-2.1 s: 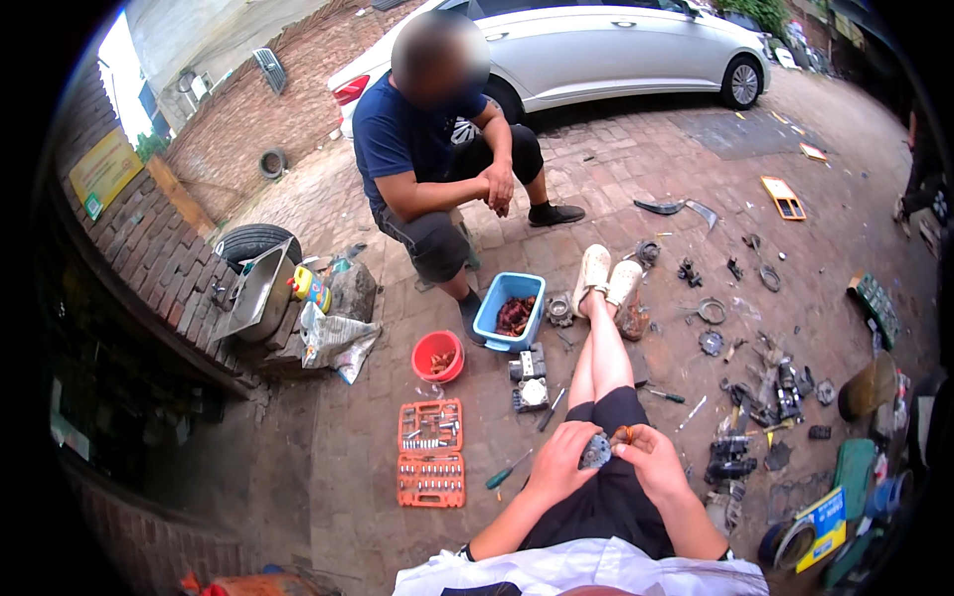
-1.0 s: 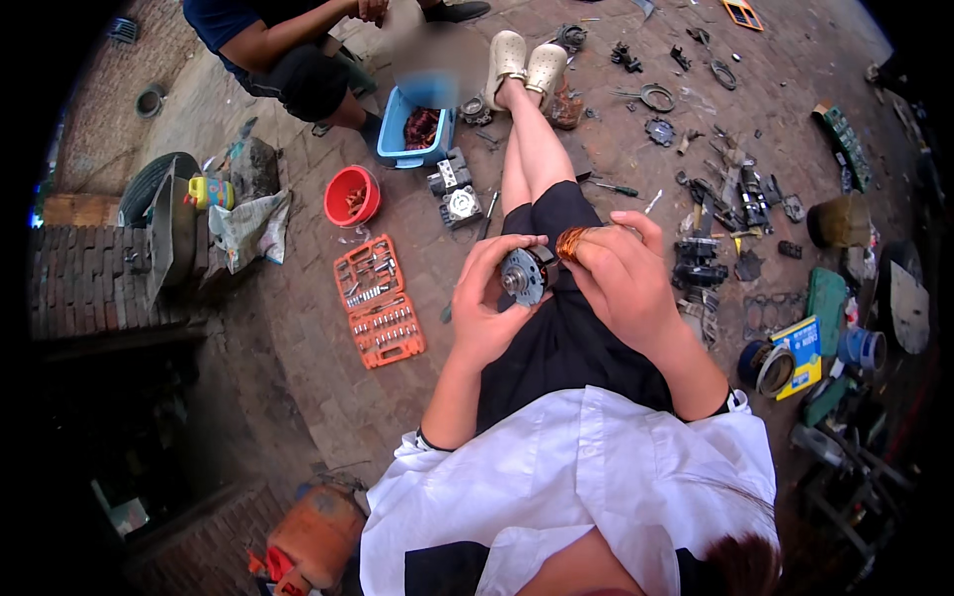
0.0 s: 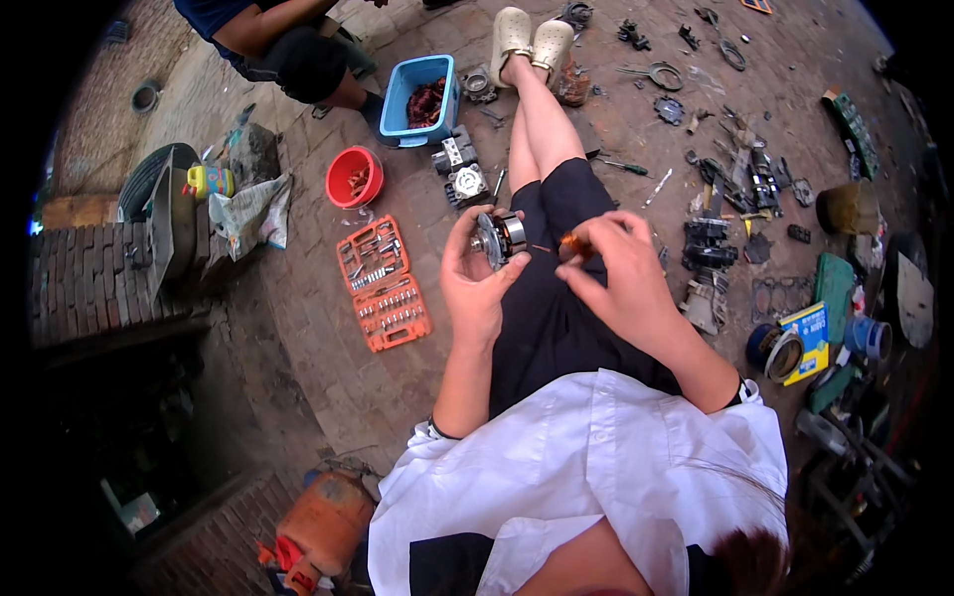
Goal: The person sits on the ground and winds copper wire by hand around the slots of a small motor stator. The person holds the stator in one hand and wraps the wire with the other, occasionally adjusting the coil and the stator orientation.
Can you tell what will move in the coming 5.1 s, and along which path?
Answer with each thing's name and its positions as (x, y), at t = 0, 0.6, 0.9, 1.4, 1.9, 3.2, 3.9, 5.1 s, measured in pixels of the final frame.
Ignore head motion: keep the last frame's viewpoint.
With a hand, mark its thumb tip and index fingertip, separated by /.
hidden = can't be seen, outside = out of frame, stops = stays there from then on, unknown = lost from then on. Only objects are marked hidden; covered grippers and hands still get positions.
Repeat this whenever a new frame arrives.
small metal motor stator: (499, 238) (497, 239) (522, 254) (485, 232) (512, 246) (471, 223) (530, 256) (557, 275)
coil of copper wire: (572, 243) (550, 274) (570, 212) (590, 260) (569, 239) (606, 224) (565, 138) (614, 112)
left hand: (532, 257)/(492, 206) (530, 255)/(488, 206) (550, 277)/(524, 218) (514, 255)/(479, 205) (539, 266)/(508, 212) (478, 239)/(474, 209) (551, 284)/(530, 222) (569, 309)/(557, 233)
right hand: (572, 269)/(581, 251) (561, 288)/(564, 277) (573, 230)/(579, 216) (594, 273)/(599, 265) (580, 253)/(573, 251) (616, 226)/(600, 229) (585, 113)/(564, 126) (651, 110)/(622, 107)

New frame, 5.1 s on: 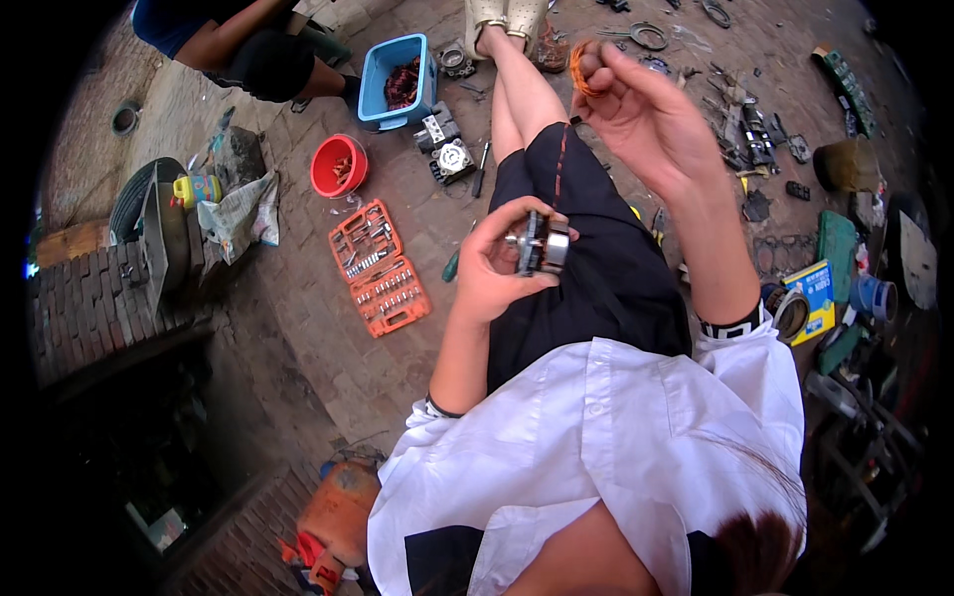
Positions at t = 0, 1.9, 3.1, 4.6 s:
small metal motor stator: (541, 244) (514, 222) (531, 241) (457, 202)
coil of copper wire: (584, 69) (625, 84) (561, 283) (668, 245)
left hand: (556, 280)/(538, 201) (535, 247)/(507, 196) (556, 270)/(528, 200) (481, 220)/(447, 177)
right hand: (625, 62)/(594, 62) (623, 140)/(614, 79) (575, 297)/(579, 290) (686, 247)/(669, 250)

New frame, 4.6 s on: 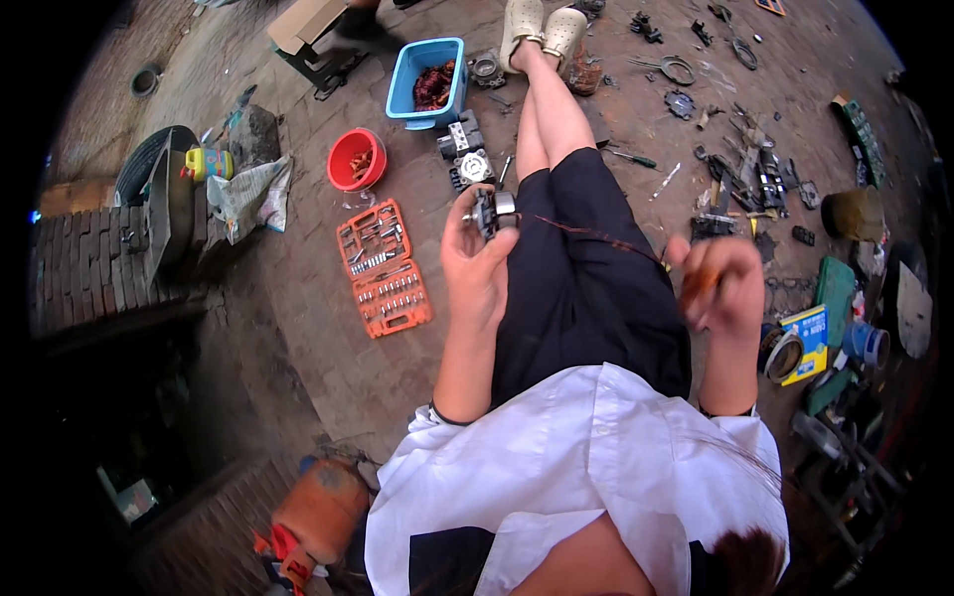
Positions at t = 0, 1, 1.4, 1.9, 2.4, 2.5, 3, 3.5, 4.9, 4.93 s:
small metal motor stator: (493, 213) (537, 278) (528, 226) (549, 238) (528, 215) (536, 223) (636, 278) (602, 231) stops
coil of copper wire: (699, 280) (716, 162) (706, 135) (648, 133) (628, 253) (623, 254) (713, 225) (732, 232) (658, 182) (664, 181)
left hand: (517, 234)/(484, 186) (507, 323)/(564, 241) (526, 261)/(547, 198) (573, 269)/(528, 177) (552, 248)/(517, 187) (562, 248)/(531, 187) (641, 309)/(643, 239) (624, 256)/(584, 196) (627, 255)/(604, 191) (626, 253)/(602, 189)
right hand: (716, 283)/(699, 285) (743, 156)/(732, 154) (732, 138)/(720, 129) (637, 177)/(654, 135) (632, 259)/(625, 258) (637, 261)/(624, 265) (715, 240)/(696, 216) (729, 248)/(720, 234) (653, 199)/(670, 188) (655, 196)/(672, 186)

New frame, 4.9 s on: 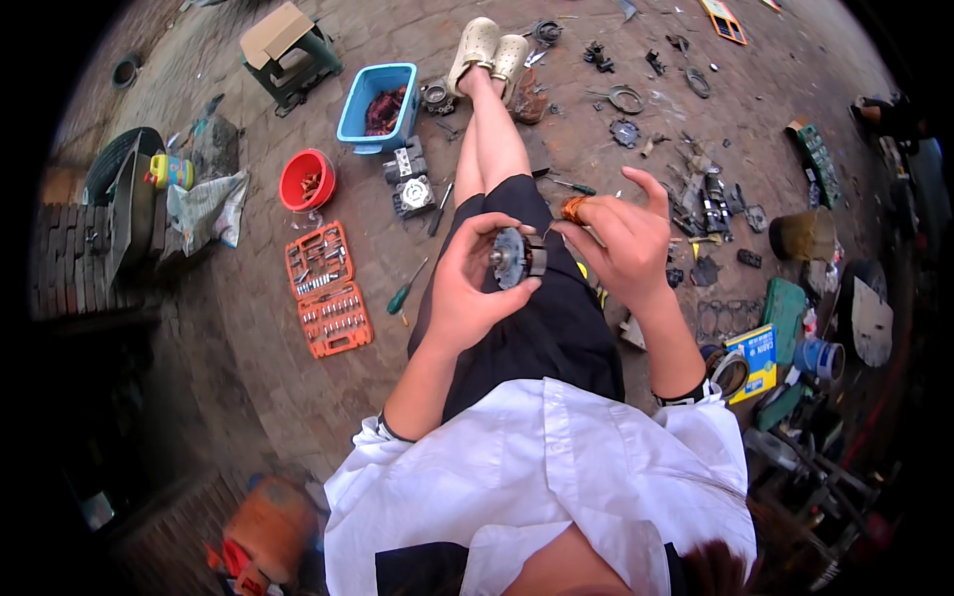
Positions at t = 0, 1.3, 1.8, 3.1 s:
small metal motor stator: (516, 258) (541, 277) (550, 266) (578, 202)
coil of copper wire: (574, 210) (571, 281) (570, 282) (598, 269)
left hand: (535, 281)/(512, 219) (555, 297)/(548, 258) (556, 279)/(560, 248) (585, 219)/(569, 170)
right hand: (565, 225)/(581, 215) (573, 255)/(559, 266) (581, 265)/(568, 275) (590, 284)/(596, 278)

